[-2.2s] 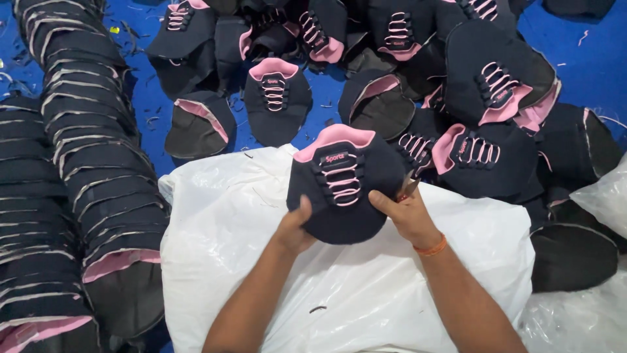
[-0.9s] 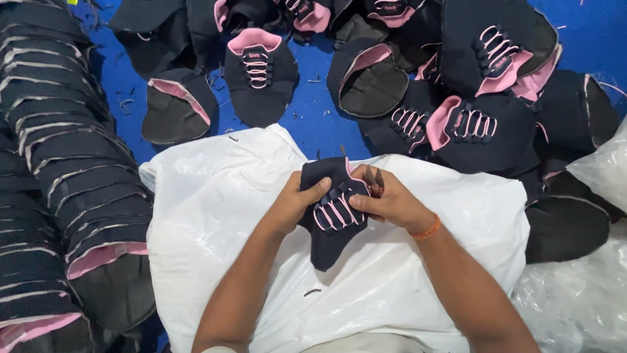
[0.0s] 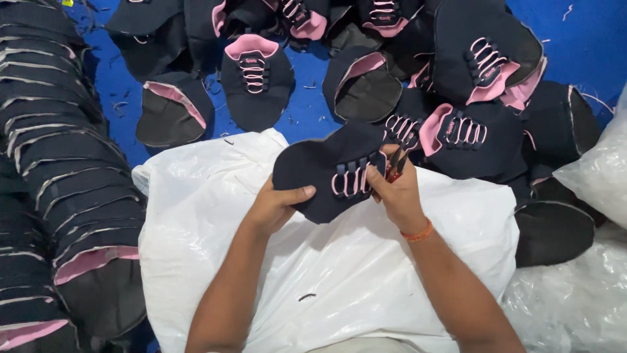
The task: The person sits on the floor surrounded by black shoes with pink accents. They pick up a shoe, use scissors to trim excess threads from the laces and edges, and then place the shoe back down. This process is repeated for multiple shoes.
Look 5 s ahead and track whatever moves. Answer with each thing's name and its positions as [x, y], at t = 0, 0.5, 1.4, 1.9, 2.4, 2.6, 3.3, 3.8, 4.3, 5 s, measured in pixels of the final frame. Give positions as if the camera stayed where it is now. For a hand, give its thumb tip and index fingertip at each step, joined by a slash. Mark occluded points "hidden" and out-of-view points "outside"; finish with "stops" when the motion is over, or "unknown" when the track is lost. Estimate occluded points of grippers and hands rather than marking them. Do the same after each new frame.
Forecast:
small thread snips: [396, 165] [389, 166] [383, 161] [380, 165] [381, 165] [391, 165] [366, 174] [398, 148] [394, 149] [378, 164]
black shoe upper with pink laces: [330, 175] [328, 170] [321, 154] [321, 150] [323, 151] [325, 152] [335, 200] [343, 175] [336, 154] [321, 160]
left hand: [310, 191]/[310, 160] [303, 182]/[305, 159] [313, 175]/[308, 151] [310, 172]/[305, 155] [325, 185]/[318, 158] [318, 181]/[314, 159] [336, 199]/[342, 174] [302, 187]/[338, 177] [285, 159]/[319, 146] [275, 159]/[299, 147]
right hand: [370, 168]/[376, 152] [359, 173]/[366, 157] [366, 167]/[362, 151] [356, 170]/[361, 150] [357, 171]/[363, 164] [369, 163]/[378, 168] [351, 179]/[337, 169] [384, 144]/[366, 146] [381, 149]/[373, 162] [344, 183]/[360, 140]

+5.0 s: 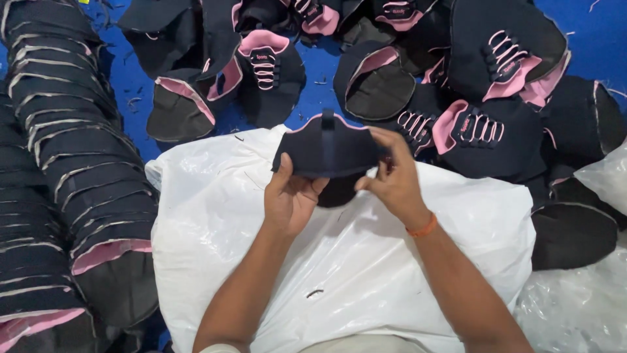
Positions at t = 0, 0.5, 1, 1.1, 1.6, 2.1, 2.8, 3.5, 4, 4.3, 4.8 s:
small thread snips: [387, 163] [410, 144] [401, 141] [401, 141] [407, 147] [422, 160] [443, 144] [389, 173] [381, 179] [359, 191] [364, 168]
black shoe upper with pink laces: [328, 157] [348, 156] [343, 161] [342, 161] [340, 168] [349, 175] [364, 147] [33, 347] [23, 313] [26, 346] [32, 331]
left hand: [282, 155]/[306, 144] [316, 167]/[294, 124] [324, 177]/[320, 156] [324, 179]/[322, 159] [321, 184]/[319, 156] [328, 194]/[328, 172] [330, 161]/[303, 129] [64, 279]/[58, 289] [27, 267]/[42, 273] [58, 291]/[30, 309] [261, 112]/[246, 91]
right hand: [352, 181]/[369, 137] [378, 145]/[380, 125] [360, 146]/[369, 136] [358, 147]/[368, 137] [364, 157]/[372, 141] [375, 177]/[392, 137] [385, 142]/[422, 121] [353, 173]/[359, 168] [357, 175]/[359, 170] [338, 189]/[340, 183] [355, 167]/[351, 164]

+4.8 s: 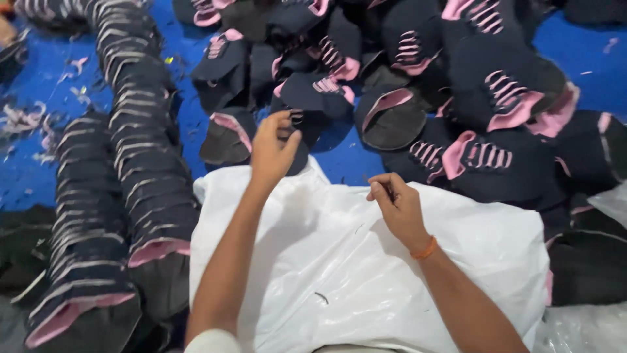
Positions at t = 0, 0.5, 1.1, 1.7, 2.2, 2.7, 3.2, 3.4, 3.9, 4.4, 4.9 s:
small thread snips: [382, 186] [414, 180] [399, 188] [404, 178] [397, 174] [433, 175] [434, 179] [434, 178] [435, 169] [425, 158] [350, 199]
black shoe upper with pink laces: [315, 100] [331, 112] [338, 197] [342, 194] [347, 196] [376, 159] [377, 159] [374, 159] [372, 155] [352, 147] [344, 140]
left hand: [297, 135]/[287, 117] [318, 130]/[308, 114] [305, 173]/[315, 177] [287, 165]/[292, 161] [339, 209]/[353, 194] [327, 180]/[311, 164] [347, 198]/[344, 184] [346, 196]/[341, 186] [340, 194]/[336, 196] [337, 191]/[339, 181] [328, 189]/[331, 176]
right hand: [374, 185]/[371, 182] [394, 169]/[396, 166] [369, 201]/[365, 177] [373, 191]/[370, 167] [376, 180]/[367, 166] [402, 167]/[410, 153] [416, 172]/[407, 157] [416, 171]/[411, 154] [415, 158]/[415, 146] [420, 160]/[420, 160] [338, 206]/[348, 184]

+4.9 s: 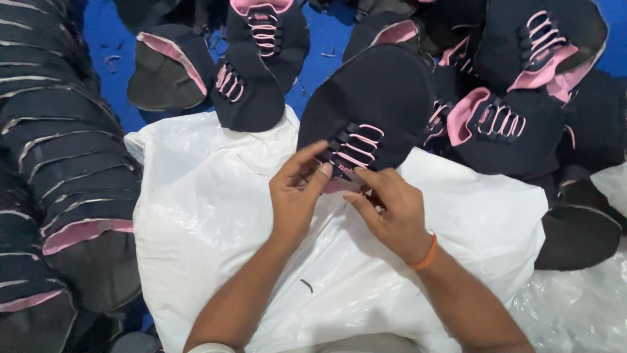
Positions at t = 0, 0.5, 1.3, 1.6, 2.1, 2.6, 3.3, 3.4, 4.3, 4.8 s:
small thread snips: [361, 187] [359, 177] [361, 175] [358, 177] [358, 180] [347, 179] [344, 176] [344, 176] [347, 176] [353, 181]
black shoe upper with pink laces: [365, 118] [368, 117] [366, 123] [366, 120] [360, 119] [358, 123] [363, 129] [362, 126] [352, 117] [350, 111]
left hand: [326, 168]/[329, 151] [328, 175]/[326, 148] [332, 179]/[331, 152] [328, 177]/[325, 150] [326, 173]/[328, 159] [332, 173]/[327, 171] [332, 172]/[324, 175] [328, 169]/[323, 172] [316, 160]/[311, 156] [313, 160]/[310, 156]
right hand: [345, 195]/[359, 170] [351, 187]/[361, 167] [352, 186]/[365, 169] [352, 184]/[364, 172] [350, 189]/[362, 172] [340, 191]/[352, 173] [341, 186]/[350, 174] [342, 187]/[353, 173] stops

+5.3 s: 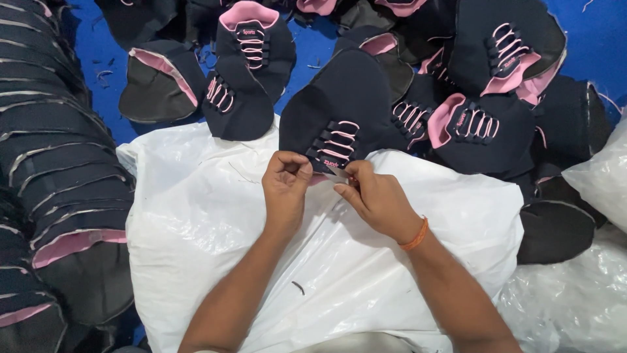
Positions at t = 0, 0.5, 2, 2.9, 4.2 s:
small thread snips: [341, 176] [341, 175] [418, 160] [410, 161] [449, 148]
black shoe upper with pink laces: [336, 116] [336, 114] [346, 173] [329, 188] [361, 197]
left hand: [309, 163]/[305, 160] [307, 163]/[302, 158] [313, 218]/[313, 167] [325, 234]/[327, 193] [296, 224]/[290, 202]
right hand: [337, 187]/[350, 171] [340, 185]/[351, 170] [404, 165]/[388, 165] [392, 164]/[385, 155] [444, 145]/[424, 160]

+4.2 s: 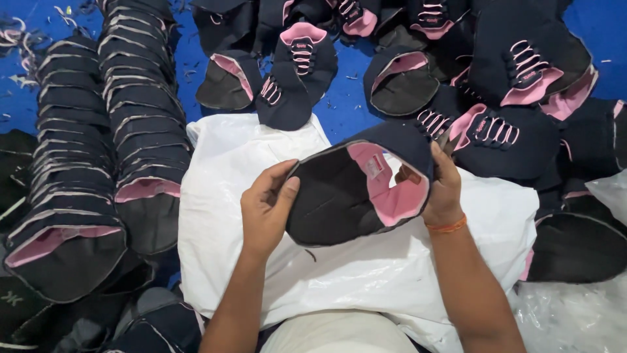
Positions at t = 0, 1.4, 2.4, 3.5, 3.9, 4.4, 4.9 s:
small thread snips: [441, 147] [401, 149] [377, 165] [369, 172] [367, 176] [358, 184] [363, 171]
black shoe upper with pink laces: [66, 253] [66, 253] [62, 245] [47, 223] [61, 222] stops
black shoe upper with pink laces: [361, 184] [163, 196] [166, 206] [166, 206] [158, 200] [146, 187] [138, 211]
left hand: [295, 181]/[293, 164] [199, 167]/[187, 160] [95, 199]/[62, 214] [100, 194]/[66, 191] [190, 179]/[174, 177] [177, 148]/[147, 150] [168, 183]/[154, 190]
right hand: [438, 145]/[418, 156] [385, 156]/[382, 157] [361, 166]/[360, 163] [360, 175]/[358, 168] [361, 182]/[358, 171] [355, 186]/[351, 176] [370, 177]/[358, 164]

